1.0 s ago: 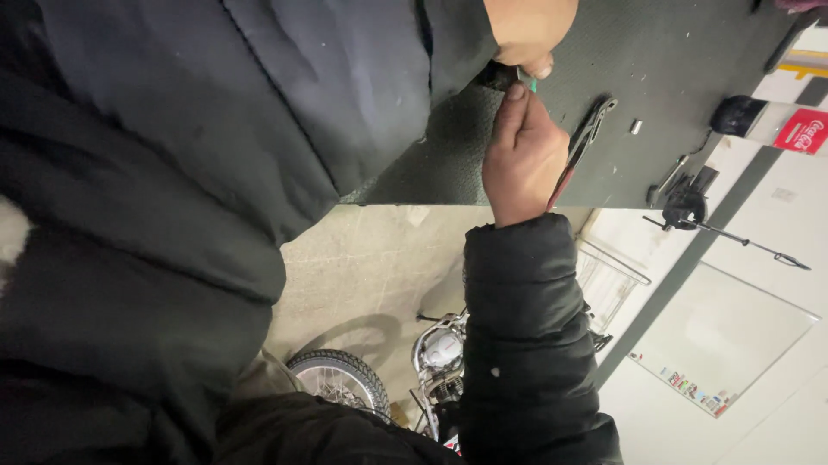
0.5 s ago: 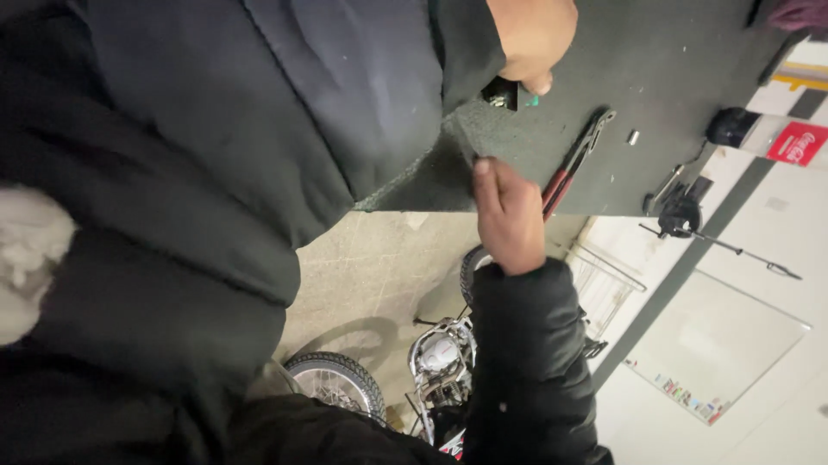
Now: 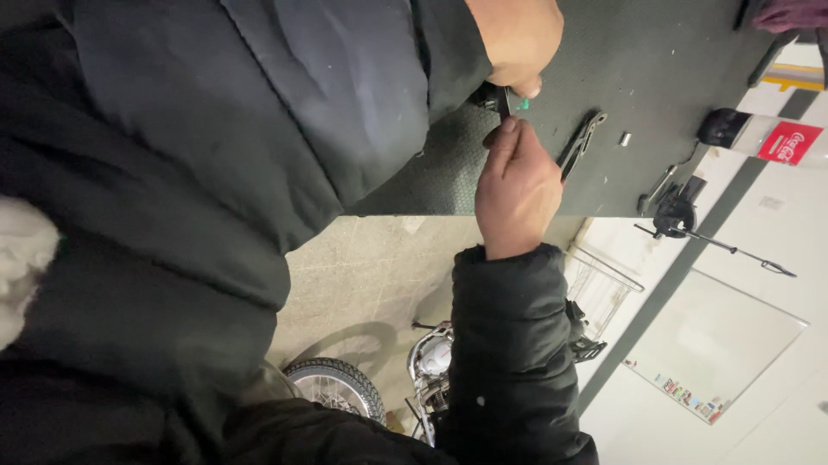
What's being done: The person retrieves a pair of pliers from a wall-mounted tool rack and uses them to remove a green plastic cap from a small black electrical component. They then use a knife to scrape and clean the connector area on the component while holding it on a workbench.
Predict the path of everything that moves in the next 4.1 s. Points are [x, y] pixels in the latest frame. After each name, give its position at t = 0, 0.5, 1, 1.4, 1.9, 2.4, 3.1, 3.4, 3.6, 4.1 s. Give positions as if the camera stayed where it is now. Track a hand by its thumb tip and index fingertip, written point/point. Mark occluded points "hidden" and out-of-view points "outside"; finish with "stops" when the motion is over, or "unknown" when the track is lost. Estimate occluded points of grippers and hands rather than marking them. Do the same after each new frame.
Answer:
small black electrical component: [490, 94] [493, 97] [493, 97] [466, 84] [452, 111] [477, 121] outside outside outside outside
black-handled knife: [505, 111] [507, 112] [506, 107] [495, 116] [543, 130] [535, 107] [542, 89] stops
left hand: [530, 88]/[509, 59] [529, 87]/[518, 58] [508, 78]/[505, 70] [539, 73]/[503, 58] [440, 154]/[501, 99] [469, 159]/[499, 112] outside unknown
right hand: [510, 122]/[495, 138] [510, 117]/[494, 138] [510, 115]/[493, 157] [503, 131]/[480, 166] [533, 150]/[560, 118] [544, 152]/[576, 116] outside outside outside outside

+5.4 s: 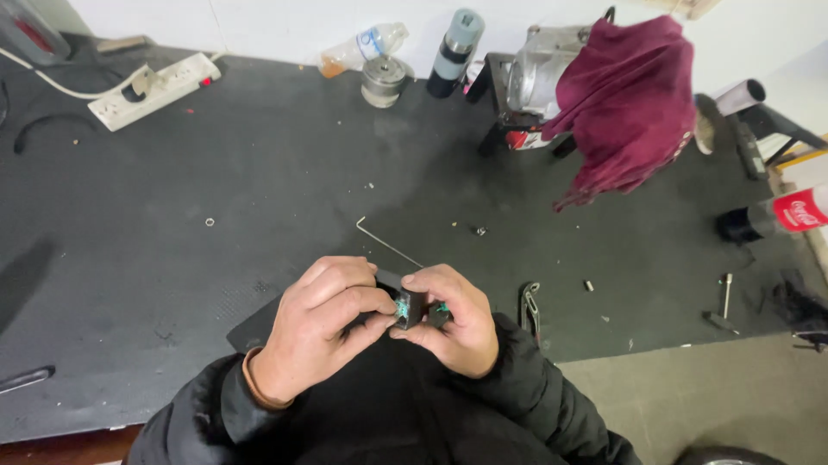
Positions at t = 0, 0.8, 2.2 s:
small black electrical component: [400, 301] [394, 298] [370, 304]
left hand: [391, 317]/[384, 302] [387, 313]/[378, 296] [373, 320]/[357, 281]
right hand: [395, 333]/[410, 279] [388, 331]/[405, 279] [389, 330]/[401, 298]

